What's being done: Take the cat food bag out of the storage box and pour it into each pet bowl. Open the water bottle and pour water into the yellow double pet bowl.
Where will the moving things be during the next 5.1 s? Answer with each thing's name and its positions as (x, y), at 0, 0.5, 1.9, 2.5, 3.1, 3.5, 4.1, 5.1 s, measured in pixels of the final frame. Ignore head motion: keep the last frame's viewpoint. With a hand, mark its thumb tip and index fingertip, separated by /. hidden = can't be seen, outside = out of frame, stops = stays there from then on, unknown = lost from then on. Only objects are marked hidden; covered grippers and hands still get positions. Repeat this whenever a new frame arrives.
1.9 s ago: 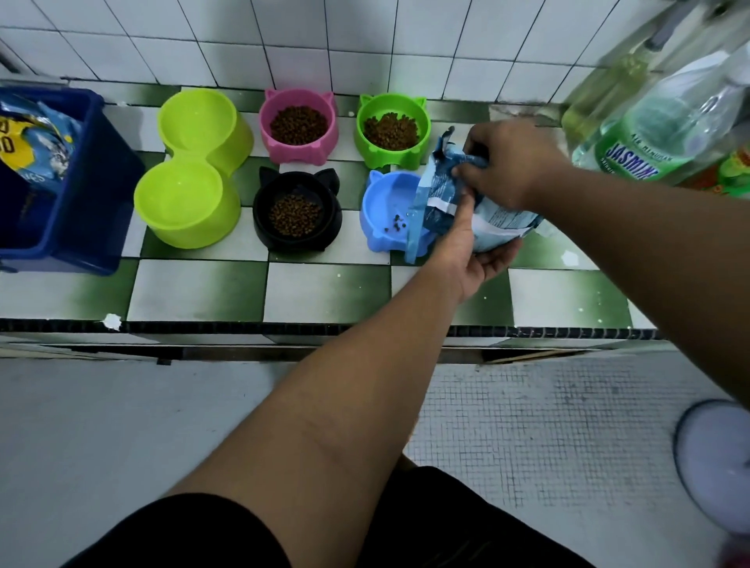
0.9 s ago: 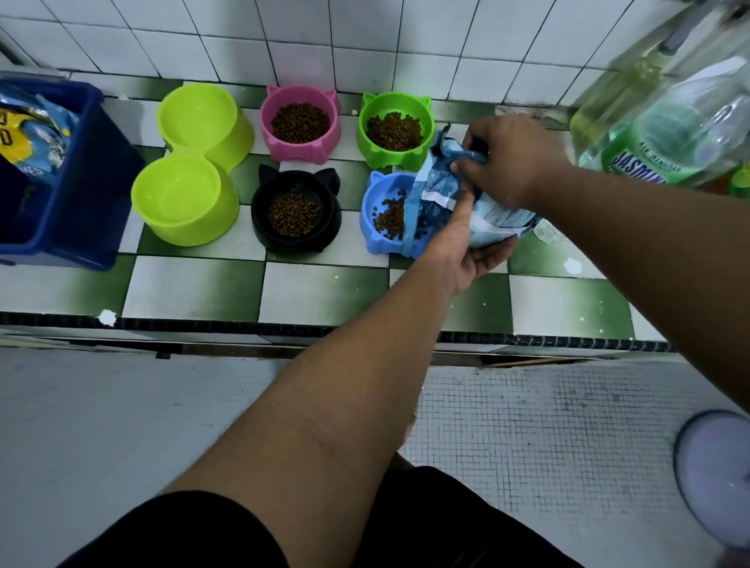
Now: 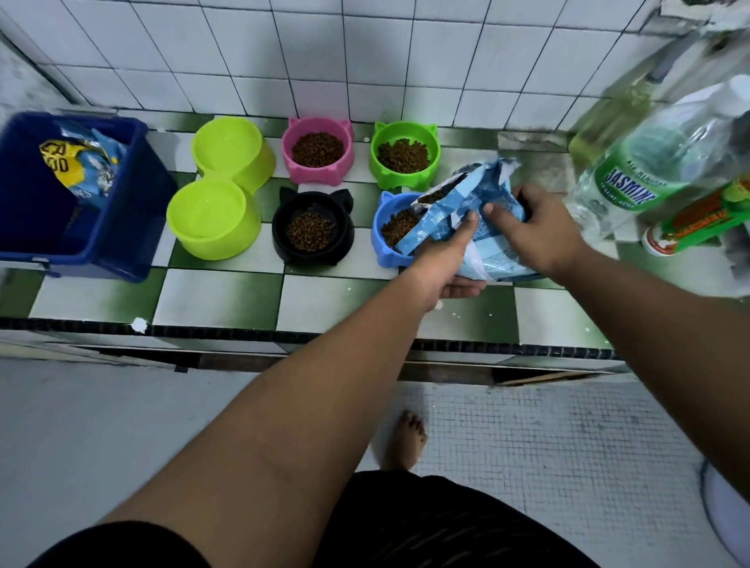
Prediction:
light blue cat food bag: (475, 220) (473, 234) (409, 186) (238, 145) outside (55, 203) (62, 189) (59, 205)
left hand: (479, 212)/(475, 248) (452, 234)/(444, 229) (355, 150)/(363, 147) (185, 100)/(184, 105) outside (28, 164)/(19, 173) (5, 174)/outside (241, 168)/(247, 148)
right hand: (487, 205)/(498, 208) (493, 225)/(487, 226) (443, 167)/(436, 179) (278, 122)/(274, 137) (10, 117)/(17, 124) (82, 173)/(96, 139) (81, 210)/(79, 164) (266, 179)/(266, 149)

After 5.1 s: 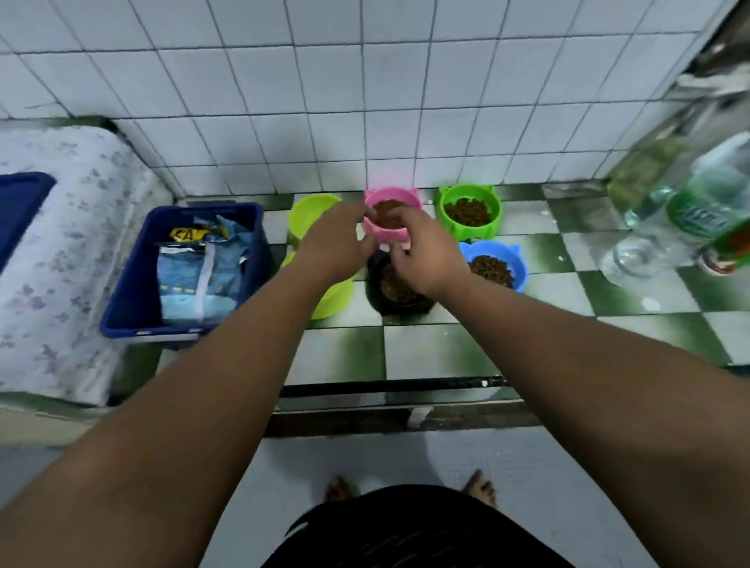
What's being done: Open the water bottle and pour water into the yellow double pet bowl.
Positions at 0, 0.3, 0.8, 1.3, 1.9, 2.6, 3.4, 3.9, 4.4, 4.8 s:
clear water bottle with green label: (686, 217) (686, 217) (674, 212) (675, 210) (669, 210) (662, 214) (660, 213) (664, 203) (545, 166) (448, 185)
white bottle cap: hidden outside outside outside outside outside (642, 310) hidden hidden hidden
left hand: (370, 235)/(370, 218) (531, 247)/(524, 227) (724, 244)/(684, 185) outside/(710, 184) (729, 234)/(696, 185) (725, 236)/(695, 187) (715, 240)/(678, 188) outside/(692, 165) (622, 147)/(553, 140) (454, 138)/(406, 160)
right hand: (396, 241)/(390, 217) (577, 236)/(582, 210) outside outside outside outside (651, 316)/(645, 300) (662, 272)/(685, 266) (622, 210)/(590, 219) (527, 193)/(516, 200)

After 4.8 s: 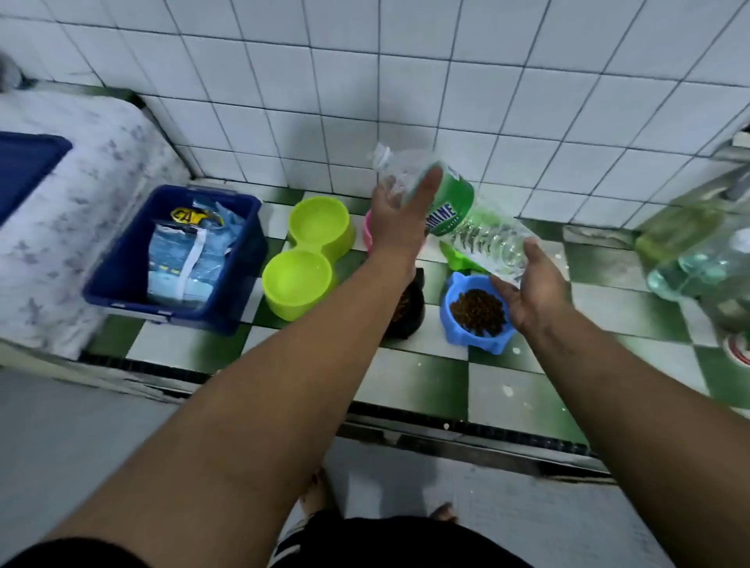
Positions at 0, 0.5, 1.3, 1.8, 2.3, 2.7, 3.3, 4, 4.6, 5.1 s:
clear water bottle with green label: (451, 211) (406, 219) (403, 229) (407, 229) (407, 228) (408, 228) (409, 231) (403, 240) (409, 274) (408, 277)
left hand: (443, 170)/(401, 181) (368, 192)/(362, 209) (362, 200)/(369, 227) (362, 203)/(370, 229) (363, 205)/(371, 230) (364, 205)/(372, 229) (362, 204)/(369, 230) (361, 206)/(346, 229) (357, 249)/(364, 269) (357, 256)/(365, 273)
right hand: (525, 237)/(514, 242) (476, 226)/(477, 238) (468, 223)/(492, 233) (471, 219)/(500, 228) (468, 224)/(499, 216) (469, 223)/(500, 217) (467, 228)/(496, 223) (471, 260)/(496, 253) (477, 281)/(504, 267) (473, 275)/(500, 259)

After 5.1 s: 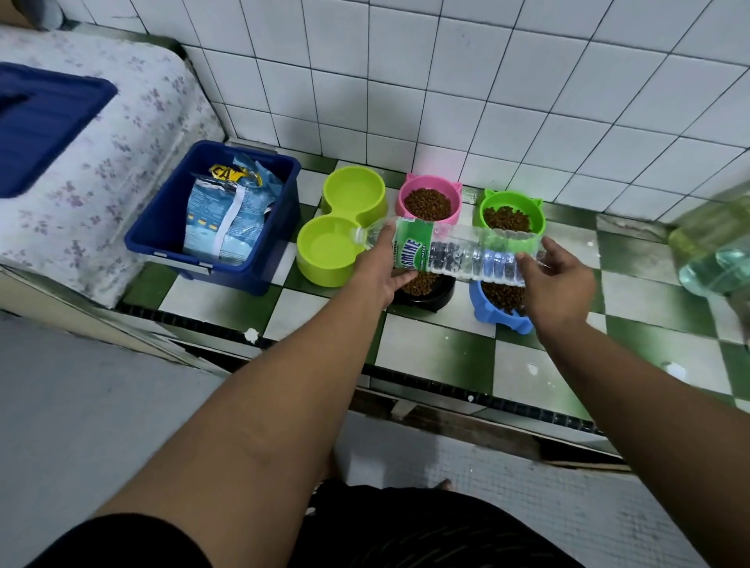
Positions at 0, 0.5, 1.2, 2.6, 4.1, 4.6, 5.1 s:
clear water bottle with green label: (448, 249) (446, 246) (447, 245) (552, 199) outside outside outside
white bottle cap: (676, 371) (676, 371) (676, 371) (676, 371) outside outside outside
left hand: (398, 224)/(402, 243) (394, 223)/(401, 240) (393, 221)/(400, 238) (586, 221)/(538, 139) outside outside outside
right hand: (519, 250)/(545, 237) (521, 236)/(544, 224) (522, 235)/(545, 222) (570, 290)/(583, 287) outside outside outside

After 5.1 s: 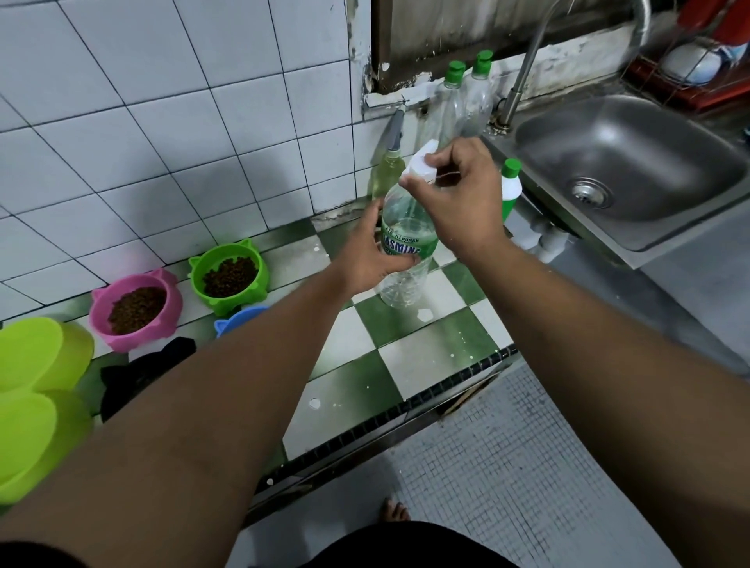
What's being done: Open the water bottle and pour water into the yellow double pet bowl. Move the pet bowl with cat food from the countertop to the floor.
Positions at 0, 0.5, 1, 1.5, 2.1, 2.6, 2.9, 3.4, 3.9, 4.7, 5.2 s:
black cat-ear pet bowl: (141, 372) (141, 372) (141, 372) (141, 372) (166, 386) (181, 382) (183, 382) (163, 392) (135, 448) outside hidden
blue cat-ear pet bowl: (239, 320) (239, 320) (239, 320) (239, 320) (261, 344) (257, 344) (259, 344) (256, 348) (236, 374) outside outside
left hand: (419, 264)/(398, 208) (422, 264)/(398, 210) (399, 273)/(357, 214) (213, 309)/(185, 287) (139, 406)/(89, 401) (139, 404)/(126, 391) (138, 402)/(122, 379) (108, 424)/(96, 399) (68, 495)/(56, 462) outside unknown
right hand: (407, 176)/(430, 171) (406, 169)/(447, 171) (381, 184)/(416, 167) (250, 287)/(265, 263) (274, 350)/(295, 335) (285, 335)/(291, 324) (285, 335)/(290, 315) (278, 340)/(277, 315) (268, 365)/(262, 334) outside outside

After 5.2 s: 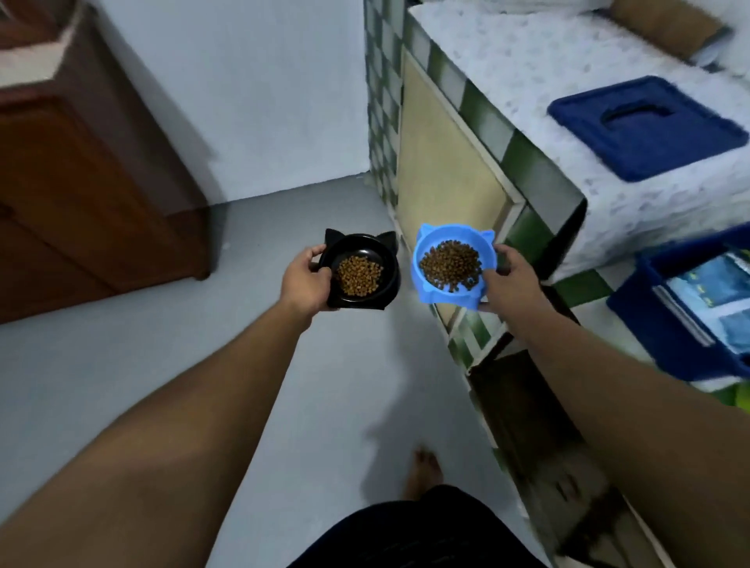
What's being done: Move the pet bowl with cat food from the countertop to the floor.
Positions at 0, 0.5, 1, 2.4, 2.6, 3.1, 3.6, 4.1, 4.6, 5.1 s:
black cat-ear pet bowl: (360, 271) (306, 183) (273, 132) (301, 196) (301, 199) (303, 195) (303, 195) (303, 195) (303, 195) hidden
blue cat-ear pet bowl: (452, 265) (378, 167) (332, 117) (329, 188) (330, 191) (333, 192) (333, 192) (333, 192) (333, 192) hidden
left hand: (325, 271)/(329, 249) (280, 191)/(277, 174) (250, 137)/(250, 126) (291, 199)/(290, 194) (292, 200)/(290, 198) (294, 160)/(288, 159) (278, 88)/(274, 87) (303, 56)/(302, 52) (460, 86)/(460, 79) outside
right hand: (485, 274)/(487, 249) (401, 170)/(401, 155) (349, 120)/(350, 110) (339, 189)/(340, 184) (339, 192)/(342, 188) (323, 151)/(328, 148) (306, 78)/(310, 72) (329, 53)/(338, 45) (499, 83)/(524, 70) outside

